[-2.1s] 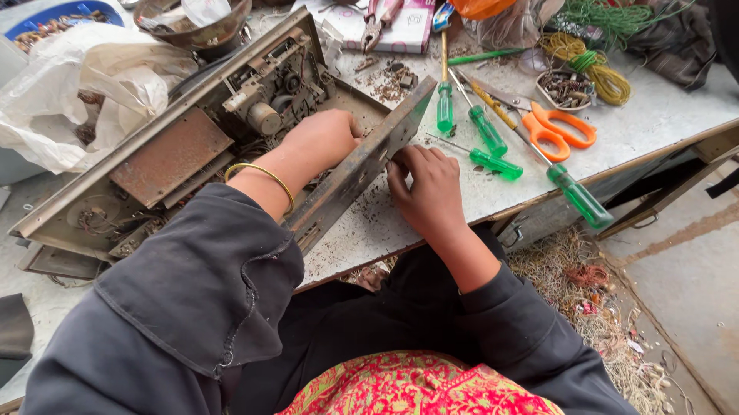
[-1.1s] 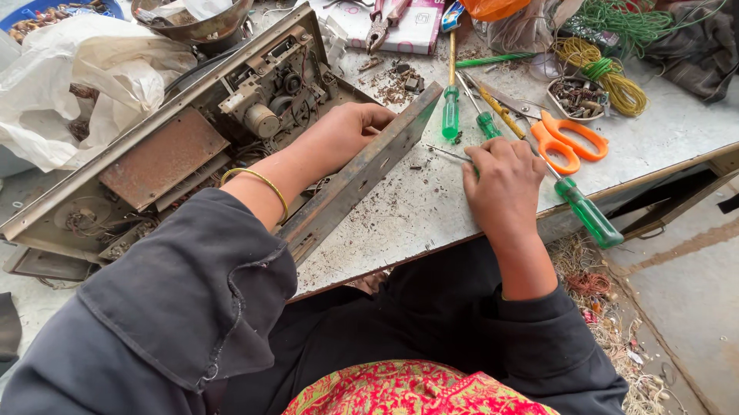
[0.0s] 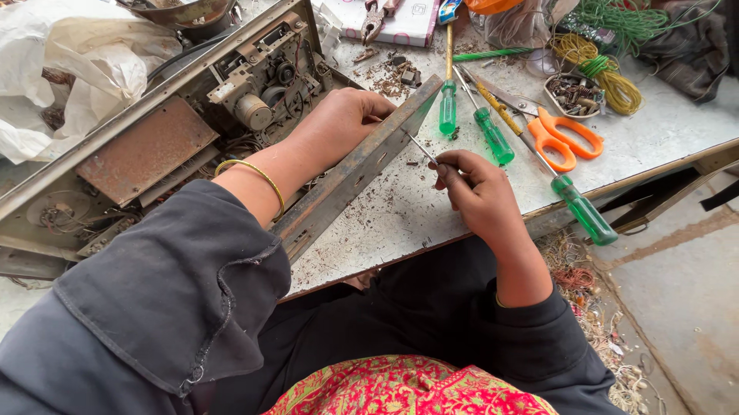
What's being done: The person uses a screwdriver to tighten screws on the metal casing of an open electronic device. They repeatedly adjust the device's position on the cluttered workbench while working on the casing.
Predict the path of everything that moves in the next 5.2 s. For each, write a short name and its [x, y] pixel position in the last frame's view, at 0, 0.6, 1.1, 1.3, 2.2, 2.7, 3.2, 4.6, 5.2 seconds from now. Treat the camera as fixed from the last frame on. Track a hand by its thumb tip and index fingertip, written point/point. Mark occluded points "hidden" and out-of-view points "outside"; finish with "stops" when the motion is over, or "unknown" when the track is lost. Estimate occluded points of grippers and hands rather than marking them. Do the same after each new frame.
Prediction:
small green-handled screwdriver: [440, 166] [440, 172] [441, 175] [440, 176] [454, 180] [472, 156] [473, 162] [453, 183] [496, 161]
open electronic device with metal casing: [225, 156] [222, 156] [224, 157] [221, 158] [223, 147] [228, 140] [224, 139] [211, 156] [231, 146]
right hand: [441, 170]/[433, 166] [441, 167]/[431, 169] [441, 168]/[430, 167] [440, 167]/[429, 166] [443, 185]/[429, 157] [452, 164]/[470, 150] [469, 175]/[475, 156] [452, 188]/[458, 176] [418, 147]/[422, 141]

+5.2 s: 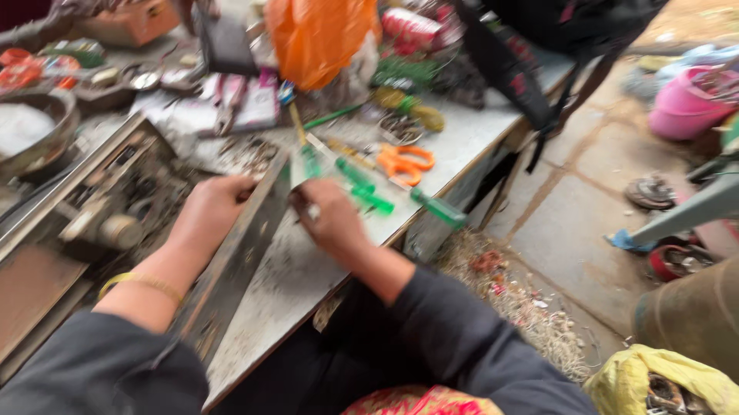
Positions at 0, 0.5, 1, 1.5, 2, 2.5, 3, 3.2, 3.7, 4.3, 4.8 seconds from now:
left hand: [261, 199]/[262, 182] [270, 200]/[273, 181] [271, 199]/[276, 182] [273, 197]/[277, 181] [273, 198]/[276, 182] [270, 195]/[274, 178] [264, 196]/[268, 178] [262, 195]/[266, 178] [261, 203]/[261, 183] [274, 196]/[272, 179] [271, 198]/[271, 180]

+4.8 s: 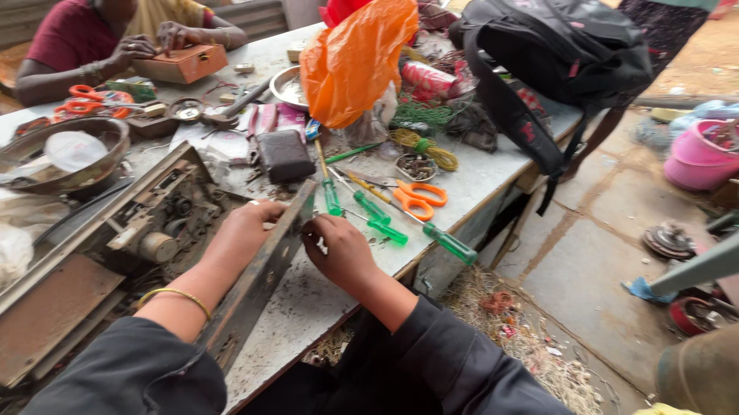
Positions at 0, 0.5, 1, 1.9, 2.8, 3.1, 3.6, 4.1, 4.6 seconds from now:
small green-handled screwdriver: [376, 225] [376, 225] [372, 221] [356, 219] [362, 227] [352, 243] [347, 246] stops
open electronic device with metal casing: [139, 282] [137, 278] [141, 275] [148, 271] [133, 281] [125, 290] [133, 292] stops
right hand: [306, 240]/[308, 233] [426, 111]/[427, 78] [370, 226]/[376, 209] [355, 227]/[359, 214] [363, 235]/[354, 218] [358, 247]/[347, 240] [350, 242]/[337, 246] [346, 245]/[334, 242] [336, 253]/[330, 235]

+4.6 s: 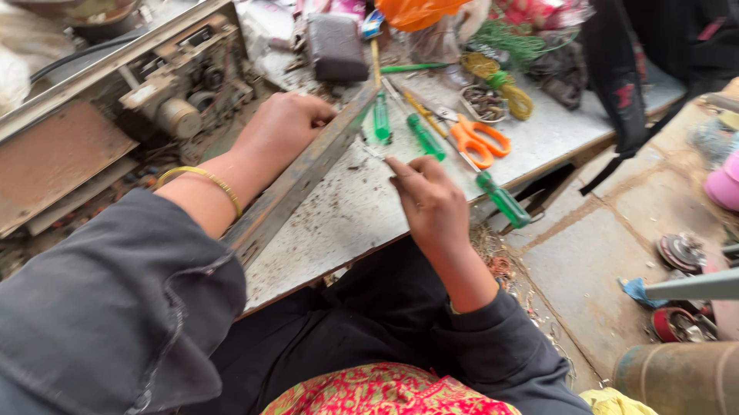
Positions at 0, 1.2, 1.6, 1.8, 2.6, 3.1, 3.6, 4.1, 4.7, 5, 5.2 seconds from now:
left hand: [338, 128]/[337, 114] [335, 128]/[338, 112] [329, 128]/[334, 112] [325, 127]/[336, 108] [332, 128]/[336, 112] [331, 124]/[336, 111] [328, 124]/[336, 114] [322, 124]/[334, 114] [330, 123]/[337, 112] stops
right hand: [390, 182]/[388, 158] [395, 176]/[403, 167] [395, 174]/[400, 161] [398, 174]/[402, 163] [401, 179]/[407, 161] [399, 177]/[404, 161] [398, 177]/[399, 167] [399, 178]/[404, 157] stops

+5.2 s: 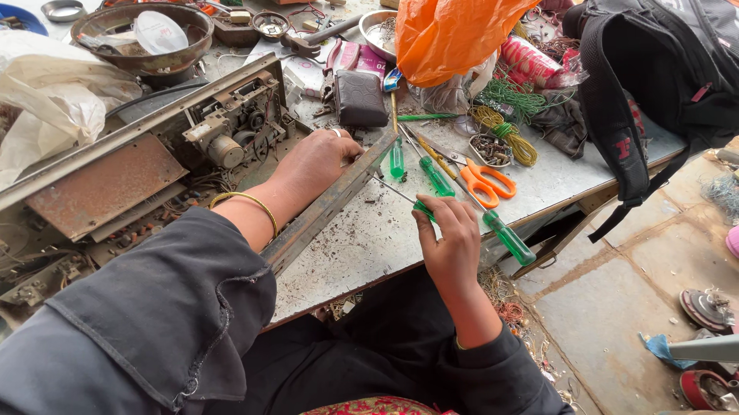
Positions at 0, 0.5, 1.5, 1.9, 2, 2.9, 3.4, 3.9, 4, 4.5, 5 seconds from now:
small green-handled screwdriver: [418, 205] [416, 203] [428, 180] [430, 193] stops
open electronic device with metal casing: [202, 190] [201, 188] [201, 189] [204, 187] [204, 187] [218, 190] [199, 188] stops
left hand: [358, 166]/[363, 158] [356, 162]/[361, 156] [357, 160]/[360, 158] [372, 168]/[365, 158] [373, 169]/[365, 159] [365, 159]/[368, 150] [357, 166]/[361, 153] [358, 165]/[364, 154] [357, 165]/[364, 153] [360, 168]/[363, 155] [363, 171]/[363, 157]
right hand: [416, 212]/[422, 198] [416, 208]/[418, 197] [424, 187]/[430, 176] [377, 175]/[382, 177] [375, 172]/[378, 175] [379, 171]/[384, 170] [368, 175]/[373, 176] stops

